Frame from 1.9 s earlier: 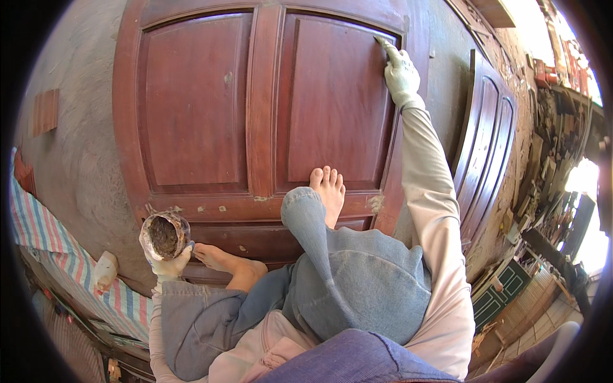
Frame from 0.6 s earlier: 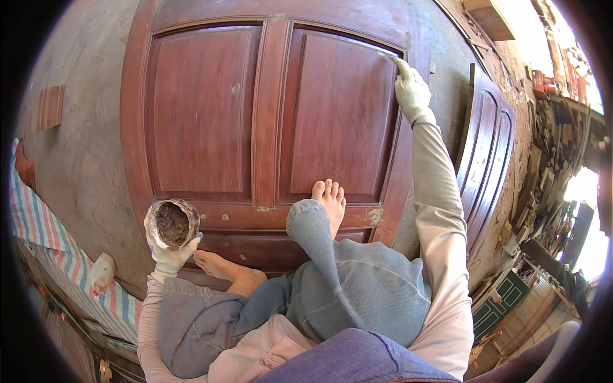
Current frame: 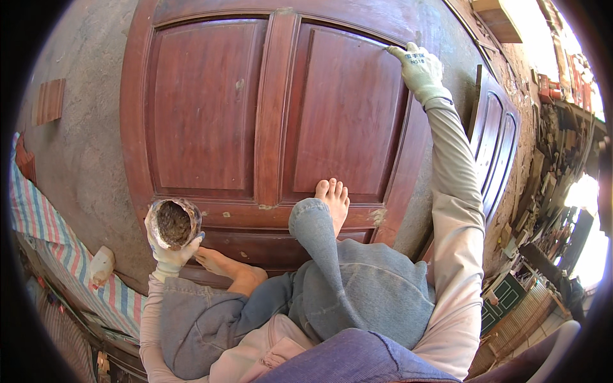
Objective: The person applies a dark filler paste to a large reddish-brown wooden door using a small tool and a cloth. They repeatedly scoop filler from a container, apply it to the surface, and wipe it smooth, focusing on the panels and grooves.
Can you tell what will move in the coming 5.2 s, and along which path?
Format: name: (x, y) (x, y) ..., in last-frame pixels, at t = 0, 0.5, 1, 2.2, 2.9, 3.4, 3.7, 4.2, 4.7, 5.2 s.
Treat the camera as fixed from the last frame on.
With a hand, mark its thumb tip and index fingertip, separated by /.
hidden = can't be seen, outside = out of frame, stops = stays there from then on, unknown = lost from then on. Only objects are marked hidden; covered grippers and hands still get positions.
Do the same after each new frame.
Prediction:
small round can of dark filler: (174, 223) (175, 223) (177, 221) (176, 217) (175, 161) (133, 218) (147, 232) (137, 238) (146, 270) (200, 293)
small flat filler spatula: (386, 49) (372, 79) (315, 122) (333, 100) (357, 59) (368, 51) (342, 67) (307, 93) (231, 77) (68, 187)
left hand: (197, 239)/(153, 206) (195, 239)/(154, 206) (199, 237)/(154, 203) (198, 232)/(157, 197) (198, 178)/(161, 146) (153, 219)/(126, 211) (168, 235)/(139, 227) (152, 235)/(132, 230) (151, 262)/(141, 264) (214, 295)/(193, 281)
right hand: (408, 59)/(391, 49) (388, 98)/(371, 78) (341, 142)/(321, 116) (346, 125)/(335, 104) (372, 77)/(359, 56) (381, 66)/(367, 50) (360, 78)/(343, 63) (328, 100)/(308, 89) (253, 73)/(229, 74) (70, 181)/(66, 179)

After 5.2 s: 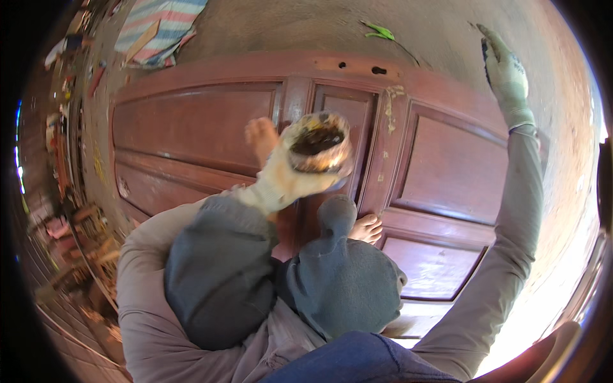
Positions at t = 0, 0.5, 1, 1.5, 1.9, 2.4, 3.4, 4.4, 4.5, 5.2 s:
small round can of dark filler: (319, 145) (220, 191) (220, 178) (154, 203) (151, 202) (129, 184) stops
small flat filler spatula: (477, 28) (447, 92) (287, 72) (181, 120) (150, 129) (162, 124) (142, 118) (130, 111) stops
left hand: (331, 176)/(325, 131) (257, 210)/(238, 176) (248, 189)/(227, 185) (167, 189)/(159, 206) (178, 191)/(165, 207) (169, 185)/(154, 192) (156, 180)/(145, 190) (167, 189)/(160, 193) (165, 188)/(159, 193) (163, 179)/(157, 187)
right hand: (486, 45)/(482, 31) (452, 101)/(450, 88) (299, 71)/(279, 66) (187, 117)/(174, 119) (154, 130)/(147, 125) (168, 124)/(156, 119) (149, 115)/(137, 117) (136, 107)/(126, 110) (136, 107)/(126, 110) (135, 104)/(132, 104)

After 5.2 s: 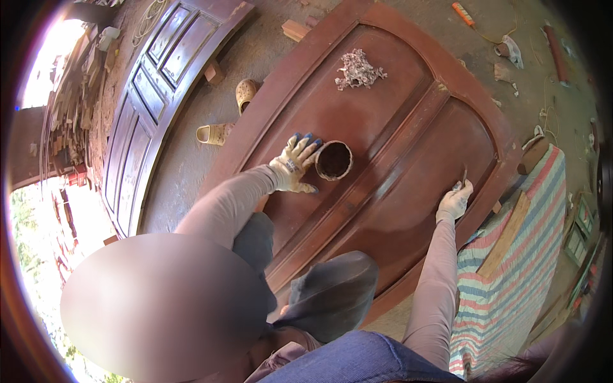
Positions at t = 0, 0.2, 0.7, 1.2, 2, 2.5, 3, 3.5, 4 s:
small round can of dark filler: (333, 160) (333, 160) (344, 160) (332, 21) (341, 17) stops
small flat filler spatula: (464, 175) (427, 182) (390, 106) (343, 39) hidden hidden hidden hidden hidden
wad of shredded cloth: (358, 70) (358, 70) (358, 70) (362, 68) (394, 135) (426, 102) (374, 187) (443, 101) (440, 90)
left hand: (312, 190)/(318, 148) (320, 194)/(323, 147) (349, 183)/(356, 147) (352, 43)/(333, 16) (330, 99)/(320, 70) (360, 120)/(362, 96) (345, 215)/(364, 185) (433, 107)/(443, 102) (433, 87)/(434, 77)
right hand: (461, 185)/(467, 181) (427, 192)/(430, 189) (345, 187)/(346, 177) (351, 85)/(366, 68) (382, 151)/(390, 141) (424, 107)/(423, 106) (416, 218)/(433, 216) (410, 217)/(427, 218) (407, 212)/(424, 213)

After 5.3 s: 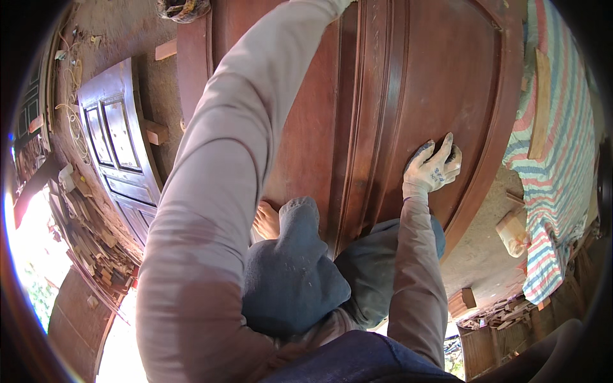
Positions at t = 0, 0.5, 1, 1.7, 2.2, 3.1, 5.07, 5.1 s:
small round can of dark filler: (184, 8) (184, 8) (184, 8) (184, 8) outside outside stops
wad of shredded cloth: hidden (375, 55) (269, 125) (261, 154) (267, 45) outside (257, 94) (257, 69)
left hand: outside (369, 68)/(373, 54) (271, 138)/(261, 125) (266, 169)/(260, 159) (273, 60)/(269, 54) outside (258, 107)/(254, 99) (257, 79)/(253, 71)
right hand: (430, 144)/(451, 134) (437, 152)/(456, 145) (447, 146)/(464, 139) (286, 50)/(307, 7) outside (435, 146)/(453, 133) (442, 151)/(458, 138) (441, 152)/(457, 140)

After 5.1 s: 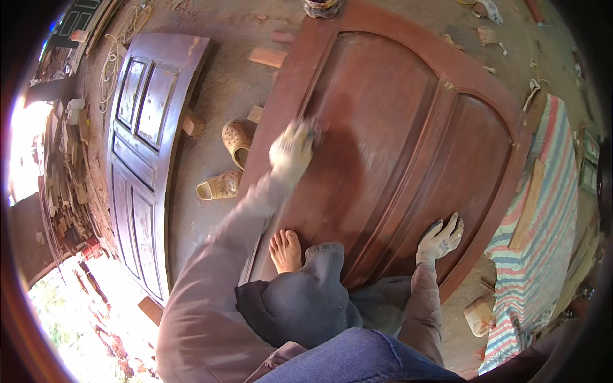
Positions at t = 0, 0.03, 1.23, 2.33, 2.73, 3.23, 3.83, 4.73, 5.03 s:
wad of shredded cloth: (312, 131) (320, 109) (424, 81) (350, 45) (408, 64) (346, 51) (406, 58) (416, 67) (365, 37)
left hand: (308, 142)/(308, 134) (317, 118)/(316, 110) (411, 72)/(421, 75) (341, 42)/(349, 38) (399, 71)/(404, 66) (338, 62)/(341, 48) (397, 54)/(397, 57) (435, 83)/(441, 84) (353, 37)/(359, 31)
right hand: (442, 220)/(457, 212) (442, 222)/(457, 214) (452, 157)/(473, 160) (456, 160)/(477, 160) (457, 161)/(477, 162) (460, 163)/(478, 163) (462, 164)/(480, 165) (455, 158)/(476, 159) (457, 159)/(476, 160)

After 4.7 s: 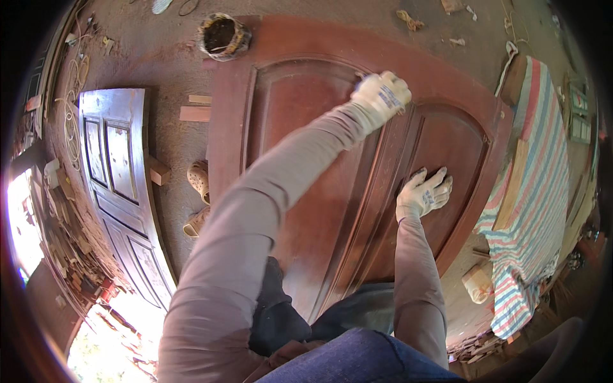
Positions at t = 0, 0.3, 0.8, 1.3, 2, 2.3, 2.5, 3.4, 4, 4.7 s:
small round can of dark filler: (224, 37) (224, 37) (224, 37) (224, 37) (224, 37) (224, 37) (224, 37) (248, 56) (259, 74) (264, 70)
small flat filler spatula: (218, 50) (218, 50) (218, 50) (222, 37) (231, 44) (233, 53) (242, 54) (232, 57) (240, 75) (304, 69)
wad of shredded cloth: (366, 81) (299, 60) (274, 123) (282, 121) stops
left hand: (391, 97)/(398, 97) (284, 64)/(290, 54) (276, 137)/(271, 123) (282, 136)/(279, 122) (282, 136)/(281, 123) (283, 136)/(282, 121) (280, 135)/(277, 121) (283, 138)/(278, 122) (285, 137)/(273, 110) (282, 135)/(269, 109)
right hand: (422, 170)/(446, 168) (425, 170)/(447, 168) (391, 124)/(420, 105) (250, 16)/(255, 16) (237, 39)/(246, 37) (241, 42)/(252, 39) (251, 42)/(262, 39) (242, 50)/(251, 48) (253, 69)/(261, 64) (331, 76)/(330, 73)

